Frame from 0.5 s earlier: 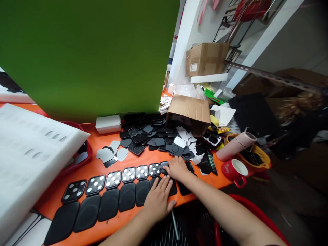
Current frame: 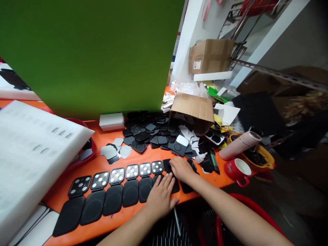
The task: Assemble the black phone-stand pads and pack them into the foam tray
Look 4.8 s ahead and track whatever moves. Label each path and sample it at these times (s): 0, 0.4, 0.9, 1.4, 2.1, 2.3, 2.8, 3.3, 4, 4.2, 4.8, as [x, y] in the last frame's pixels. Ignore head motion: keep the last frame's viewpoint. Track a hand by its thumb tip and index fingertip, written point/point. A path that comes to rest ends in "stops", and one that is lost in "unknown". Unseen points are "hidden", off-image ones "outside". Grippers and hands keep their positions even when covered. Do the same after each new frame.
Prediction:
black square cover plate: hidden hidden hidden [109, 151] [155, 178] [157, 168] stops
left hand: [179, 200]/[176, 179] [179, 200]/[176, 180] [172, 196]/[174, 179] [115, 155]/[112, 154] [150, 185]/[153, 179] [161, 198]/[164, 183] stops
right hand: [171, 166]/[170, 165] [170, 173]/[165, 169] [181, 181]/[176, 172] [172, 179]/[169, 170] [159, 175]/[162, 179] [162, 165]/[165, 169] [160, 165]/[162, 170] stops

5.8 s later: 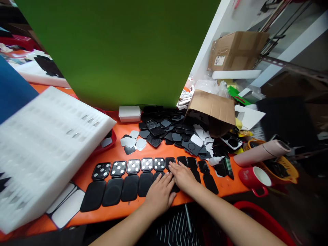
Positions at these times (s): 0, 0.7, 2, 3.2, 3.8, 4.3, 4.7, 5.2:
black square cover plate: hidden [126, 139] [159, 165] stops
left hand: [176, 194]/[177, 178] [136, 145]/[134, 141] [164, 201]/[165, 179] [164, 200]/[165, 179] [164, 200]/[165, 179] [165, 200]/[165, 179] [141, 155]/[140, 148] [129, 149]/[130, 147]
right hand: [173, 173]/[167, 167] [181, 174]/[175, 167] [163, 162]/[165, 167] [162, 162]/[164, 167] [158, 161]/[164, 163] [161, 174]/[155, 169] [166, 170]/[160, 164] [161, 171]/[157, 167]

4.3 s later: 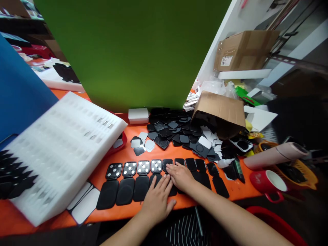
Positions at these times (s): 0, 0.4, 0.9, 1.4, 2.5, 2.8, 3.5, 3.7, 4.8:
black square cover plate: hidden [144, 146] [142, 150] [159, 166] [154, 168] stops
left hand: [176, 203]/[175, 181] [151, 157]/[150, 149] [140, 151]/[140, 149] [156, 190]/[160, 180] [159, 193]/[162, 181] unknown
right hand: [171, 176]/[165, 171] [176, 172]/[169, 165] [172, 173]/[168, 168] [161, 166]/[164, 169] [159, 165]/[162, 171] [159, 165]/[162, 170] [155, 166]/[161, 164] [159, 176]/[154, 170] [145, 172]/[147, 174]

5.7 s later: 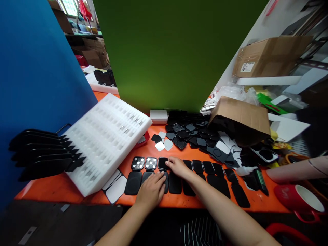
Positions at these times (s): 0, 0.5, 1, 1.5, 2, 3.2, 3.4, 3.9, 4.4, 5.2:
black square cover plate: hidden hidden hidden hidden [160, 143] [151, 164] stops
left hand: [163, 185]/[168, 177] [163, 185]/[168, 177] [163, 185]/[167, 177] [163, 185]/[168, 177] [154, 185]/[159, 178] [151, 184]/[155, 176] [151, 184]/[155, 176] [151, 184]/[155, 176] [150, 183]/[155, 175] [146, 185]/[152, 177]
right hand: [166, 162]/[169, 167] [166, 162]/[169, 167] [163, 161]/[169, 162] [165, 159]/[161, 157] [162, 147]/[161, 148] [153, 161]/[154, 164] [152, 161]/[153, 164] [151, 160]/[154, 161] [148, 160]/[154, 157] [153, 139]/[155, 136]

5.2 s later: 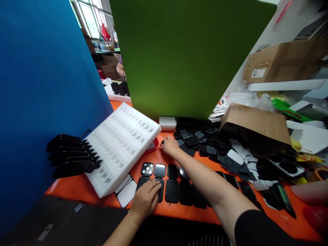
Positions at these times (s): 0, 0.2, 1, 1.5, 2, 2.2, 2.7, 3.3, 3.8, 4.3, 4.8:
black folding phone stand: [145, 179] [145, 180] [150, 191] [161, 187] [161, 175] [161, 175] [171, 175] [178, 177] [183, 185] [187, 191] [188, 190]
black square cover plate: hidden [163, 145] [185, 153] [186, 157] [183, 155] [186, 156] [186, 162] [190, 173] [197, 168] [187, 174] [188, 175]
left hand: [155, 193]/[161, 184] [147, 189]/[144, 177] [154, 187]/[156, 180] [168, 182]/[167, 177] [168, 171]/[167, 167] [169, 171]/[168, 167] [179, 169]/[176, 166] [189, 177]/[184, 172] [191, 183]/[186, 172] [195, 191]/[189, 173] [196, 191]/[189, 173]
right hand: [162, 146]/[164, 143] [162, 146]/[164, 142] [188, 151]/[187, 155] [191, 157]/[189, 160] [186, 151]/[185, 155] [189, 151]/[189, 155] [192, 159]/[193, 165] [194, 161]/[193, 169] [201, 171]/[203, 177] [193, 176]/[197, 182] [193, 176]/[197, 183]

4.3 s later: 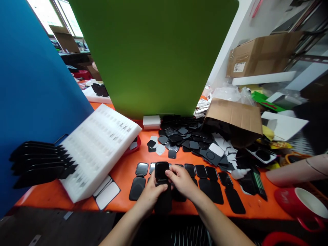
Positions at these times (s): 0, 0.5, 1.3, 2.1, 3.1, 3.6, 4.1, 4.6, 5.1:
black folding phone stand: [163, 187] [163, 186] [165, 188] [120, 192] [118, 186] [120, 180] stops
black folding phone stand: [139, 181] [139, 181] [139, 181] [139, 181] [132, 187] [133, 188] [128, 175] [134, 183] [134, 183]
black folding phone stand: [153, 171] [153, 171] [153, 171] [153, 171] [153, 171] [153, 171] [153, 171] [153, 171] [142, 190]
black square cover plate: [153, 168] [153, 168] [153, 168] [153, 168] [153, 168] [153, 168] [153, 168] [153, 168] [148, 199]
black square cover plate: [162, 171] [163, 171] [163, 173] [124, 177] hidden hidden hidden hidden hidden
left hand: [168, 186]/[166, 169] [169, 186]/[166, 170] [168, 183]/[164, 169] [125, 178]/[124, 173] [104, 207]/[120, 191] [126, 208]/[131, 190] [121, 199]/[125, 184] [127, 193]/[130, 178] [136, 197]/[139, 179]
right hand: [167, 172]/[171, 178] [168, 172]/[172, 178] [164, 173]/[173, 178] [151, 190]/[150, 200] [136, 184]/[141, 165] [136, 184]/[140, 165] [137, 184]/[131, 177] [136, 215]/[138, 184] [155, 181]/[151, 177]

